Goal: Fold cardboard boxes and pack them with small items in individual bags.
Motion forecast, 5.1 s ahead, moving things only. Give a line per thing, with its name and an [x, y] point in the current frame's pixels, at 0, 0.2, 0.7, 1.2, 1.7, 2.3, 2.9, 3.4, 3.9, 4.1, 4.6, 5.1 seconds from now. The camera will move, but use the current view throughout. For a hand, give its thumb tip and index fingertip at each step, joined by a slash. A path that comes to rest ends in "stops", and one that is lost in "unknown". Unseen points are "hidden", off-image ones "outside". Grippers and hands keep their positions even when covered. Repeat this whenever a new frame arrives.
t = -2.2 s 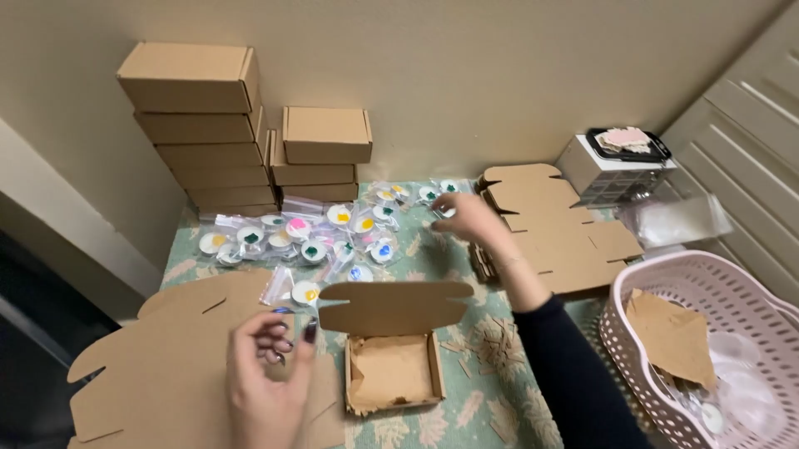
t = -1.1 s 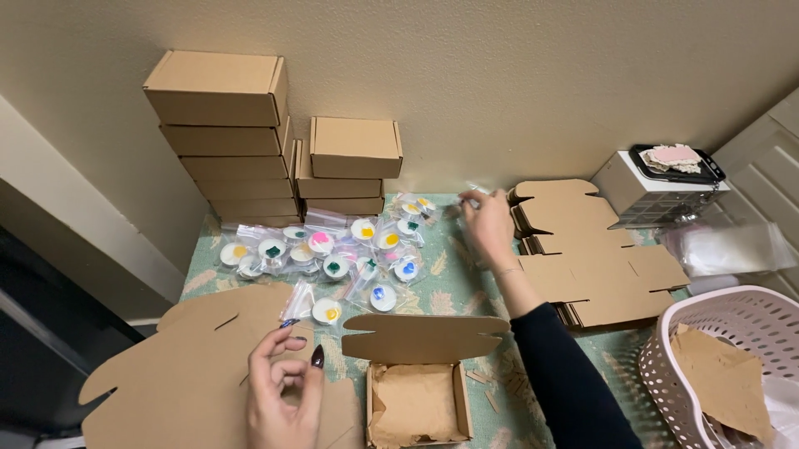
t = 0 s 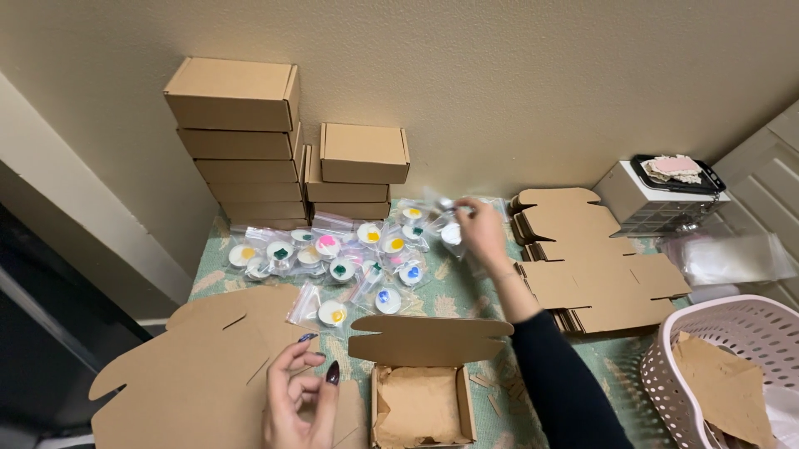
bunch of bagged tealight candles: [448, 224] [522, 220] outside [453, 443] outside [438, 448] [435, 448] outside [431, 445] [426, 446] outside [413, 448]
left hand: [331, 382]/[301, 346] [326, 387]/[326, 362] [382, 431]/[382, 397] [408, 436]/[403, 405] outside/[410, 398] outside/[419, 426] [408, 441]/[408, 412] [401, 431]/[400, 406] outside outside outside/[390, 445] outside/[388, 420]
right hand: [457, 213]/[455, 205] [542, 208]/[533, 190] [462, 441]/[453, 405] [511, 384]/[486, 404] [446, 425]/[442, 411] [493, 417]/[489, 400] [454, 437]/[457, 400] [458, 434]/[459, 409] outside/[464, 447] outside outside outside/[428, 433]

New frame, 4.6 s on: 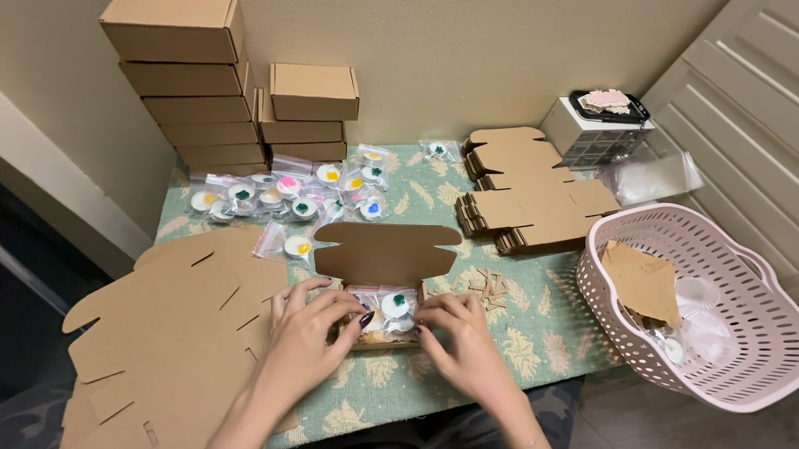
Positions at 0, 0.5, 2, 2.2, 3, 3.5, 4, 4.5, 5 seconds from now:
small cardboard mailer box: [382, 294] [382, 294] [397, 331] [400, 328] [400, 328] [401, 326] [412, 324] [399, 320] [398, 322]
bunch of bagged tealight candles: [387, 312] [375, 313] [398, 334] [398, 334] hidden hidden hidden hidden hidden
left hand: [355, 325]/[356, 314] [354, 321]/[353, 297] [360, 348]/[333, 297] [379, 352]/[347, 302] [381, 371]/[368, 293] [378, 345]/[347, 282] [388, 353]/[352, 290] [372, 340]/[346, 290] [369, 346]/[350, 292]
right hand: [423, 333]/[420, 320] [389, 324]/[388, 306] [445, 309]/[426, 283] [443, 311]/[429, 287] [426, 361]/[430, 303] [439, 342]/[450, 280] [444, 342]/[464, 295] [449, 321]/[446, 288] [450, 325]/[444, 294]

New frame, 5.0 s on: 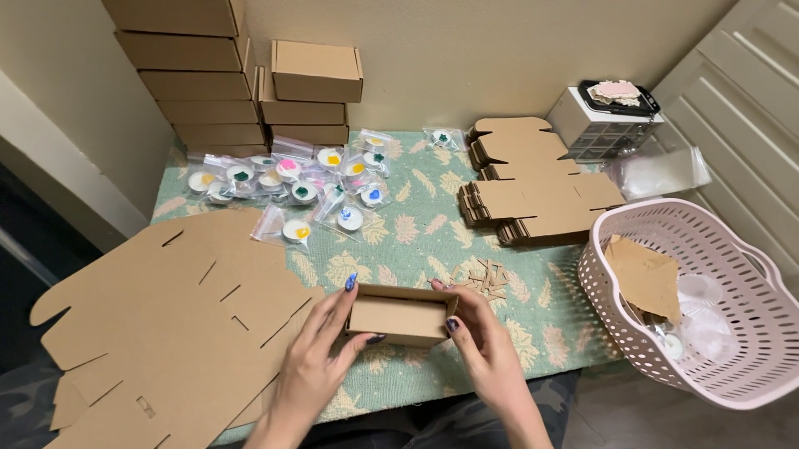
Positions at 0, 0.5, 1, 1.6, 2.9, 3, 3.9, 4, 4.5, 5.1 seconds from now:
small cardboard mailer box: [399, 316] [398, 316] [398, 329] [315, 50] [297, 48] stops
die-cut cardboard box blank: [172, 324] [172, 324] [172, 324] [172, 324] [165, 342] [162, 351] [287, 291] [311, 285] [282, 258] [334, 275]
left hand: [369, 339]/[351, 284] [371, 338]/[343, 323] [383, 359]/[379, 317] [108, 193]/[32, 160] [239, 329]/[194, 272] [236, 336]/[191, 280] [175, 346]/[197, 310] [217, 330]/[238, 296] [409, 363]/[327, 279] [274, 329]/[288, 303]
right hand: [452, 320]/[447, 289] [450, 329]/[443, 317] [422, 364]/[406, 310] [330, 102]/[326, 54] [270, 360]/[263, 303] [272, 355]/[288, 284] [413, 262]/[397, 251] [419, 266]/[406, 260] [387, 392]/[370, 266] [416, 294]/[410, 285]

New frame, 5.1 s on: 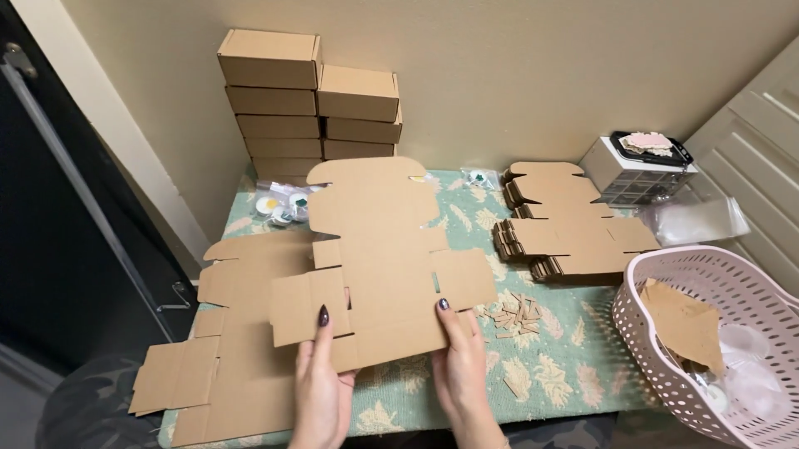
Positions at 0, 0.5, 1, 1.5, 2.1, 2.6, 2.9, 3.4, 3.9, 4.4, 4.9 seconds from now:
die-cut cardboard box blank: [381, 272] [390, 268] [388, 282] [391, 275] [404, 279] [409, 276] [414, 274] [410, 280] [412, 285] [426, 286] [414, 280]
left hand: [320, 321]/[330, 304] [323, 307]/[300, 283] [338, 306]/[317, 264] [352, 324]/[337, 275] [353, 320]/[338, 293] [366, 305]/[340, 263] [364, 319]/[348, 288] [367, 331]/[346, 303] [361, 319]/[334, 294] [371, 329]/[383, 334] [390, 359]/[378, 331]
right hand: [446, 306]/[440, 299] [449, 308]/[444, 303] [444, 313]/[442, 301] [442, 311]/[443, 327] [470, 315]/[468, 284] [457, 315]/[462, 284] [470, 318]/[457, 315] [429, 356]/[424, 362] [436, 354]/[420, 356] [435, 375]/[475, 341] [427, 360]/[413, 340]

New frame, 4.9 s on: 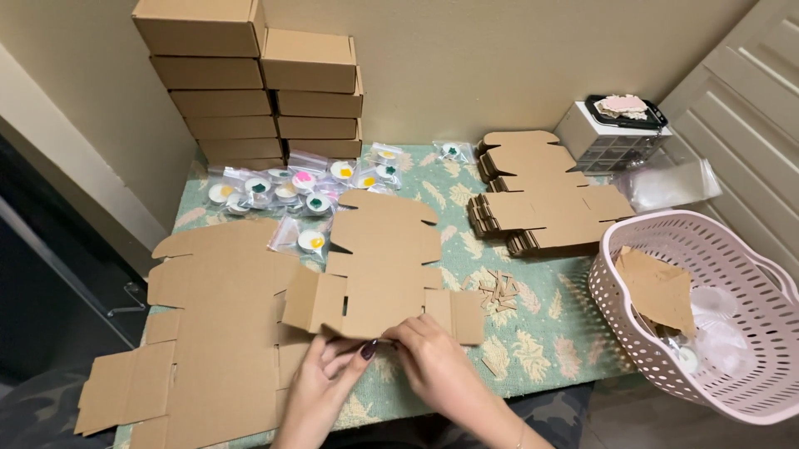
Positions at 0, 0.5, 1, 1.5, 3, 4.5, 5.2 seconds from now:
die-cut cardboard box blank: [383, 272] [368, 267] [366, 281] [371, 283] [366, 312] [352, 319] [365, 310]
left hand: [365, 352]/[352, 324] [320, 312]/[318, 297] [317, 269]/[330, 265] [311, 306]/[283, 260] [386, 351]/[332, 271] [317, 345]/[274, 310] [347, 298]/[308, 264]
right hand: [404, 351]/[388, 332] [432, 269]/[434, 263] [394, 302]/[395, 293] [401, 296]/[408, 298] [414, 334]/[410, 311] [396, 330]/[397, 313] [413, 316]/[407, 286]

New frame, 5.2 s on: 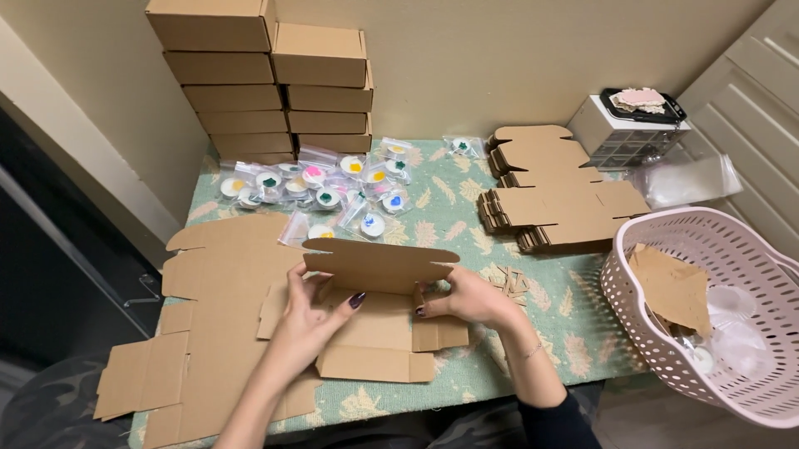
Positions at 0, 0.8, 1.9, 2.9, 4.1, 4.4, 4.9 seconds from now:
die-cut cardboard box blank: [372, 309] [372, 320] [367, 294] [358, 289] stops
left hand: [354, 298]/[314, 263] [338, 296]/[321, 288] [331, 283]/[325, 292] [367, 353]/[308, 279] [366, 351]/[312, 279] [367, 351]/[312, 279] [367, 351]/[305, 277]
right hand: [421, 315]/[415, 285] [421, 333]/[490, 300] [411, 361]/[426, 321] [412, 331]/[415, 296] [410, 280]/[402, 265] [395, 292]/[405, 278] [381, 295]/[405, 266]

